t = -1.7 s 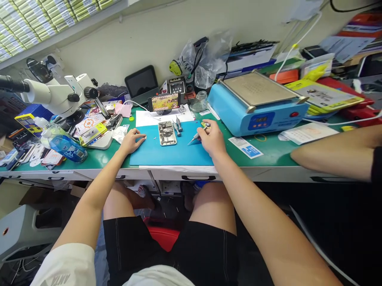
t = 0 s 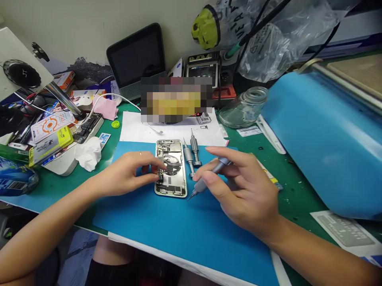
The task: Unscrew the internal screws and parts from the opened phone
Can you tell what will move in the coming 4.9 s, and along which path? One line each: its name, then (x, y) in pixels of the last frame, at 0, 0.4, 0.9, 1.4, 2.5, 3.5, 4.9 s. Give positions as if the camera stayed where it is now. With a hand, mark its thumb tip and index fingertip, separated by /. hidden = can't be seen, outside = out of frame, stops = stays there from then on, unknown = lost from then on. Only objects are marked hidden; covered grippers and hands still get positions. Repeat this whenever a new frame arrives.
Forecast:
grey precision screwdriver: (209, 176) (214, 168) (227, 155) (183, 194) (179, 190) (177, 190) (180, 187)
small metal phone component: (161, 176) (159, 165) (162, 168) (166, 171) (164, 176) (164, 178) (166, 179)
left hand: (160, 177)/(165, 172) (168, 170)/(174, 166) (163, 175)/(169, 175) (165, 175)/(170, 171) (166, 176)/(173, 165) (167, 177)/(173, 167) (164, 175)/(173, 165)
right hand: (203, 173)/(205, 148) (207, 167)/(211, 139) (222, 157)/(233, 130) (175, 186)/(170, 178) (169, 187)/(166, 179) (170, 188)/(164, 178) (172, 184)/(168, 179)

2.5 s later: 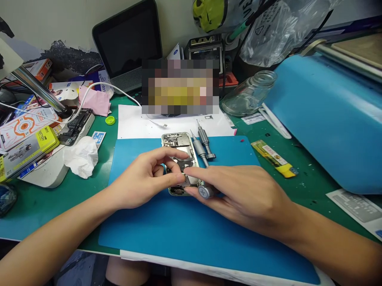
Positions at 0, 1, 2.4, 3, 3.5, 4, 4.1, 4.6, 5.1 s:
grey precision screwdriver: (205, 190) (203, 190) (204, 187) (204, 185) (199, 187) (194, 188) (194, 188) (193, 183) (191, 181)
small metal phone component: (183, 176) (182, 177) (185, 178) (184, 177) (180, 178) (175, 182) (176, 183) (174, 178) (172, 177)
left hand: (188, 175)/(190, 160) (188, 177)/(191, 163) (182, 174)/(190, 161) (182, 173)/(189, 160) (172, 169)/(181, 160) (166, 177)/(158, 182) stops
right hand: (191, 188)/(185, 178) (192, 188)/(183, 178) (193, 184)/(187, 178) (193, 183)/(185, 173) (191, 186)/(183, 178) (185, 186)/(178, 182) (185, 186)/(178, 183) (183, 181)/(176, 178) (180, 180)/(173, 178)

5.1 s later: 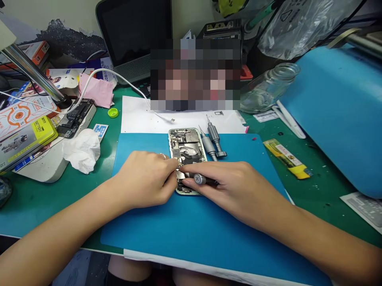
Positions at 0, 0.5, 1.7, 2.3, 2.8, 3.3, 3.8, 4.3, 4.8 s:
grey precision screwdriver: (201, 180) (202, 181) (205, 183) (243, 155) (297, 116) (327, 121) (286, 117) (259, 119) (247, 121)
left hand: (174, 173)/(166, 179) (175, 173)/(165, 179) (177, 174)/(167, 179) (171, 166)/(162, 180) (141, 237)/(145, 245) (130, 224)/(133, 225) (132, 221)/(134, 219) (133, 220)/(134, 219) (134, 218)/(134, 219)
right hand: (189, 178)/(181, 176) (190, 179)/(181, 179) (200, 179)/(188, 179) unknown

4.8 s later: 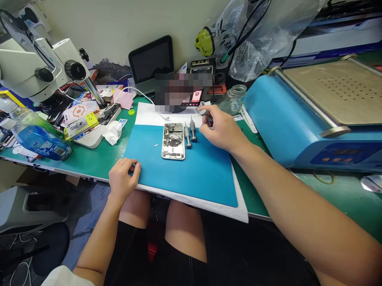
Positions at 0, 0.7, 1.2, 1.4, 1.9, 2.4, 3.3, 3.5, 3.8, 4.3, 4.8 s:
grey precision screwdriver: (207, 117) (204, 117) (206, 115) (195, 115) (170, 136) (166, 137) (174, 128) (186, 120) (189, 119) (182, 120) (183, 118)
left hand: (138, 163)/(138, 166) (139, 163)/(139, 167) (145, 162)/(145, 166) (161, 161)/(161, 160) (169, 170)/(166, 173) (170, 172)/(164, 177) (164, 164)/(162, 169) (166, 150)/(163, 148) (173, 144)/(172, 131) (172, 141)/(173, 136) (173, 142)/(173, 139)
right hand: (203, 126)/(196, 111) (196, 124)/(198, 107) (200, 120)/(206, 98) (188, 123)/(196, 100) (167, 144)/(161, 134) (166, 146)/(157, 130) (175, 135)/(174, 116) (181, 131)/(190, 110) (182, 130)/(194, 106) (179, 130)/(183, 105) (180, 128)/(184, 103)

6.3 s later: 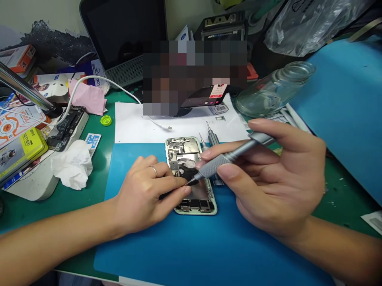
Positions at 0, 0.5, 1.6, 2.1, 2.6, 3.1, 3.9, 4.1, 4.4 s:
grey precision screwdriver: (230, 157) (231, 157) (228, 159) (239, 177) (238, 177) (236, 175) (237, 174) (237, 172) (236, 170)
left hand: (189, 188)/(188, 186) (191, 189)/(186, 188) (189, 190)/(183, 191) (188, 193)/(182, 195) (189, 193)/(178, 197) (191, 193)/(179, 197) (192, 195)/(178, 197) (191, 194)/(179, 195) (189, 192)/(180, 195)
right hand: (212, 170)/(256, 128) (212, 171)/(258, 127) (209, 171)/(254, 126) (207, 188)/(269, 146) (209, 189)/(270, 146) (209, 187)/(268, 145) (207, 184)/(264, 140) unknown

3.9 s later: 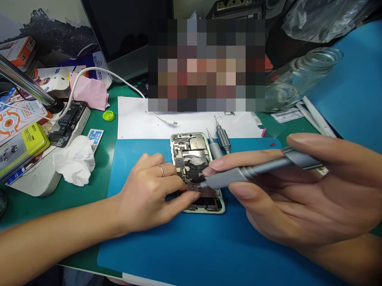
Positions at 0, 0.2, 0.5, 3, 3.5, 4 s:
grey precision screwdriver: (255, 171) (256, 169) (254, 167) hidden hidden (217, 204)
left hand: (199, 193)/(183, 195) (198, 191)/(185, 193) (196, 190)/(185, 192) (188, 216)/(187, 194) stops

